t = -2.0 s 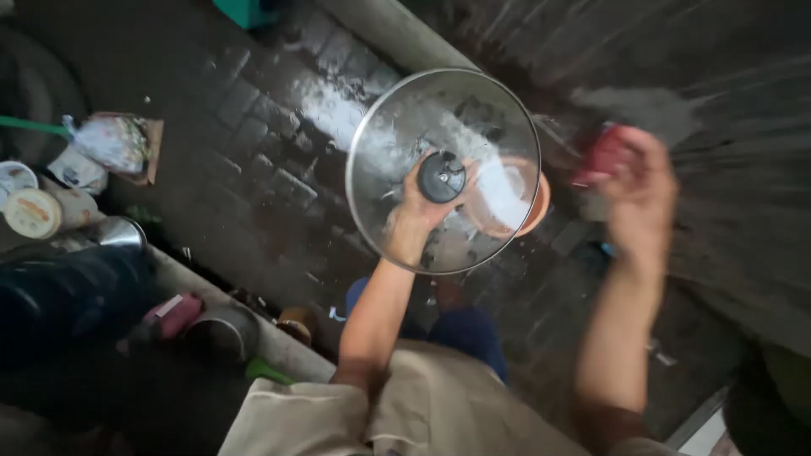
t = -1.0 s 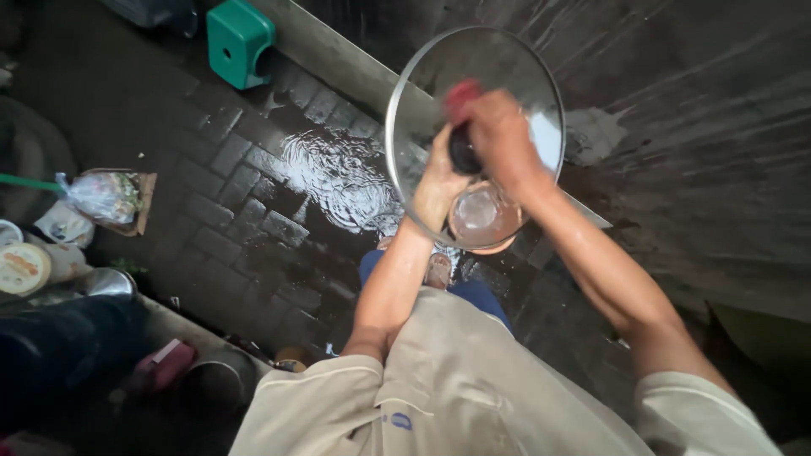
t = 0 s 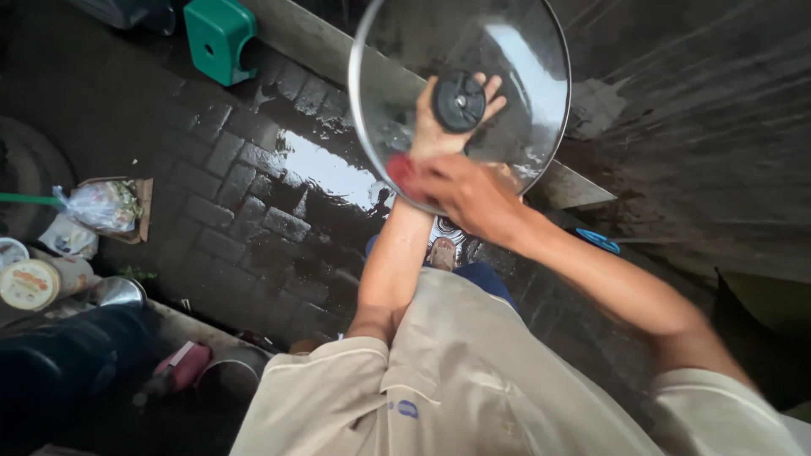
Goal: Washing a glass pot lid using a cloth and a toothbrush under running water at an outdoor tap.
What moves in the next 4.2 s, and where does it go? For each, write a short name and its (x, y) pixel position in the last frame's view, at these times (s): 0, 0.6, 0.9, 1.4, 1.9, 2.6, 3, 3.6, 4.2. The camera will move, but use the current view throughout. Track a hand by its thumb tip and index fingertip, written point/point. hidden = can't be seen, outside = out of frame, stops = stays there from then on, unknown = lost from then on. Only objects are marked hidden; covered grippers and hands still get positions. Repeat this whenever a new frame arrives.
glass pot lid with black knob: (460, 96) (438, 94) (454, 84) (466, 94) (490, 100) (472, 103) (471, 108) (518, 130) (501, 102)
red cloth: (405, 176) (466, 190) (486, 139) (375, 167) outside outside (633, 4) (460, 105) (653, 14)
left hand: (430, 78)/(457, 70) (410, 60)/(442, 60) (421, 49)/(457, 52) (438, 62)/(470, 68) (463, 87)/(486, 71) (450, 80)/(484, 83) (452, 79)/(477, 84) (486, 93)/(488, 94) (494, 72)/(505, 74)
right hand: (430, 191)/(414, 179) (495, 213)/(465, 195) (489, 173)/(482, 152) (390, 199)/(379, 170) (477, 3)/outside (614, 31)/outside (618, 35)/(633, 10) (487, 121)/(480, 104) (643, 27)/(663, 5)

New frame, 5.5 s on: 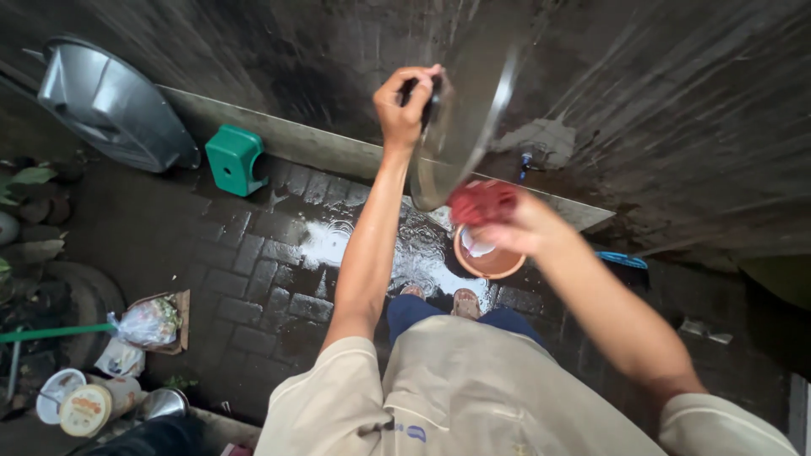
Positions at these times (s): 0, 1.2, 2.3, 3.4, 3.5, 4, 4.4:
glass pot lid with black knob: (463, 111) (475, 153) (525, 92) (510, 129) (509, 131) (513, 135) (505, 130)
red cloth: (482, 204) (565, 109) (633, 95) (534, 139) (532, 146) (538, 145) (551, 113)
left hand: (428, 79)/(432, 77) (448, 147)/(447, 141) (400, 171)/(428, 118) (450, 223)/(454, 126) (449, 224)/(456, 127) (440, 219)/(448, 127) (460, 229)/(464, 130)
right hand: (487, 215)/(465, 204) (589, 83)/(568, 81) (673, 65)/(638, 76) (560, 163)/(543, 136) (566, 162)/(546, 137) (574, 160)/(555, 135) (535, 163)/(537, 125)

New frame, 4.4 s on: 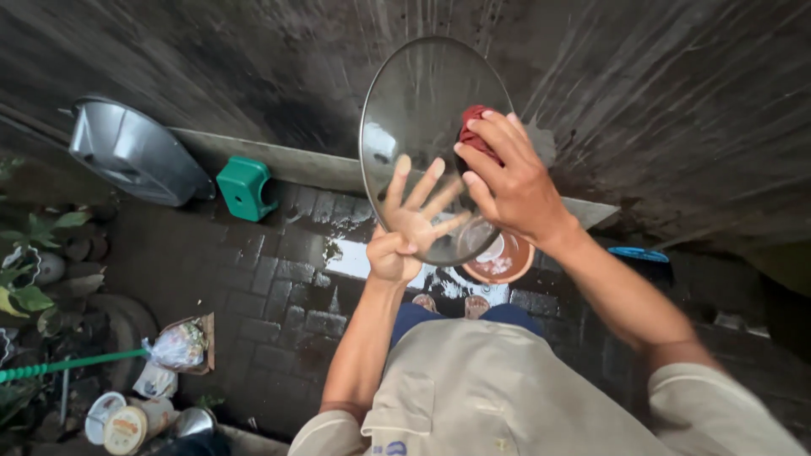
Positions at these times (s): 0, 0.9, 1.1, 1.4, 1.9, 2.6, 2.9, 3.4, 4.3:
glass pot lid with black knob: (440, 151) (430, 144) (434, 141) (452, 133) (462, 157) (468, 152) (462, 146) (454, 141) (452, 151)
red cloth: (478, 130) (520, 146) (522, 150) (508, 166) (499, 184) (528, 145) (530, 137) (556, 144) (530, 192)
left hand: (407, 250)/(403, 154) (429, 264)/(393, 167) (451, 273)/(419, 191) (457, 260)/(466, 216) (450, 274)/(438, 166) (456, 277)/(442, 175) (456, 275)/(435, 175) (421, 251)/(379, 147) (414, 265)/(377, 156)
right hand: (472, 179)/(465, 143) (493, 163)/(503, 127) (507, 162)/(500, 141) (516, 136)/(489, 139) (483, 191)/(500, 185) (513, 171)/(529, 138) (524, 153)/(529, 123) (541, 171)/(554, 136) (543, 214)/(533, 188)

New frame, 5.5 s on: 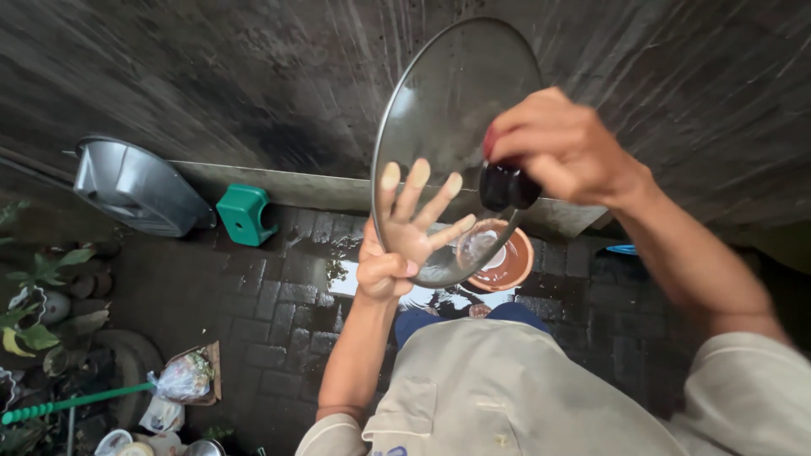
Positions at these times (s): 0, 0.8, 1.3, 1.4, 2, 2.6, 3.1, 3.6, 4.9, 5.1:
glass pot lid with black knob: (459, 155) (457, 163) (473, 168) (476, 175) (462, 155) (457, 156) (428, 161) (414, 174) (359, 207) (359, 204)
red cloth: (494, 141) (511, 141) (510, 175) (514, 184) (505, 201) (520, 158) (559, 154) (515, 170) (426, 213) (377, 250)
left hand: (406, 275)/(392, 160) (410, 273)/(401, 164) (424, 275)/(419, 162) (428, 275)/(428, 164) (449, 271)/(443, 183) (437, 275)/(418, 169) (360, 262)/(329, 169) (307, 219)/(344, 177) (317, 205)/(341, 143) (311, 202)/(333, 136)
right hand: (533, 162)/(503, 156) (530, 146)/(509, 149) (496, 224)/(509, 211) (501, 226)/(508, 218) (501, 172)/(502, 154) (485, 180)/(508, 169) (584, 109)/(550, 130) (533, 134)/(517, 153) (446, 230)/(421, 206) (414, 269)/(382, 250)

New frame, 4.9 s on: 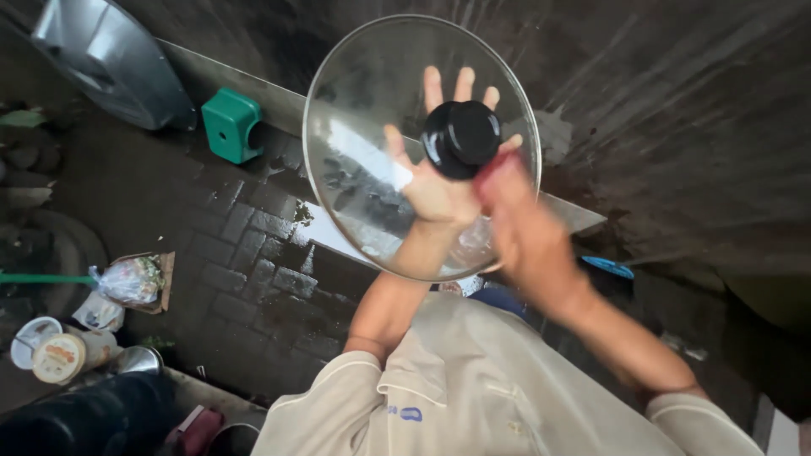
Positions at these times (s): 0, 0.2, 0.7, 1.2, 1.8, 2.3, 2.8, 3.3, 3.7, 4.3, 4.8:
glass pot lid with black knob: (423, 147) (428, 143) (432, 141) (430, 152) (386, 160) (386, 143) (378, 110) (364, 125) (377, 139) (401, 136) (415, 141)
red cloth: (498, 179) (438, 199) (520, 149) (591, 154) (606, 186) (594, 160) (467, 142) (446, 162) (467, 135) (531, 119) (522, 61)
left hand: (383, 127)/(432, 69) (382, 121)/(429, 58) (366, 124)/(416, 58) (365, 126)/(418, 72) (324, 142)/(372, 89) (314, 121)/(367, 60) (303, 96)/(352, 15) (290, 119)/(332, 39) (303, 126)/(354, 46) (320, 116)/(379, 49) (338, 124)/(416, 58)
right hand: (509, 203)/(497, 170) (466, 231)/(446, 200) (524, 199)/(503, 172) (621, 144)/(621, 129) (621, 207)/(634, 159) (617, 174)/(627, 132) (494, 131)/(488, 106) (457, 184)/(432, 164) (485, 152)/(456, 132) (556, 142)/(535, 122) (535, 71)/(522, 45)

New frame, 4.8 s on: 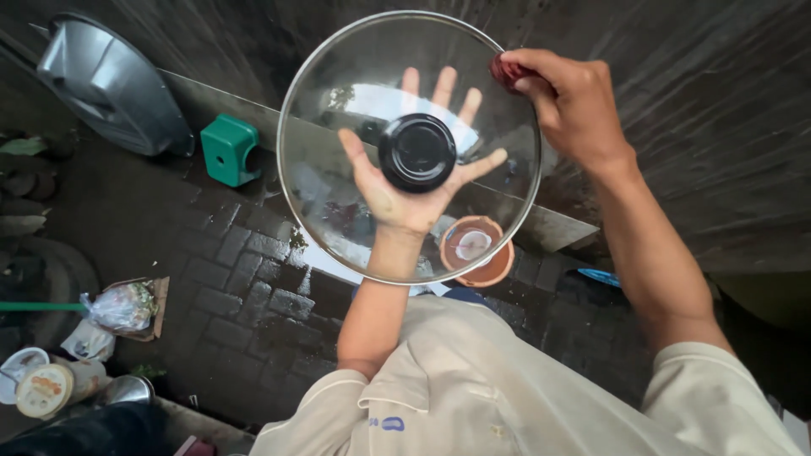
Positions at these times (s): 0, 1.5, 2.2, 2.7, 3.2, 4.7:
glass pot lid with black knob: (409, 148) (428, 185) (432, 181) (377, 170) (346, 164) (294, 189)
red cloth: (509, 71) (351, 179) (349, 183) (387, 244) (323, 257) (346, 290)
left hand: (334, 132)/(408, 70) (399, 155)/(454, 109) (393, 160)/(422, 115) (311, 151)/(373, 100) (297, 171)/(327, 105) (279, 246)/(243, 139)
right hand: (522, 80)/(509, 56) (372, 225)/(325, 214) (379, 236)/(338, 226) (421, 297)/(386, 291) (345, 271)/(325, 252) (368, 312)/(343, 295)

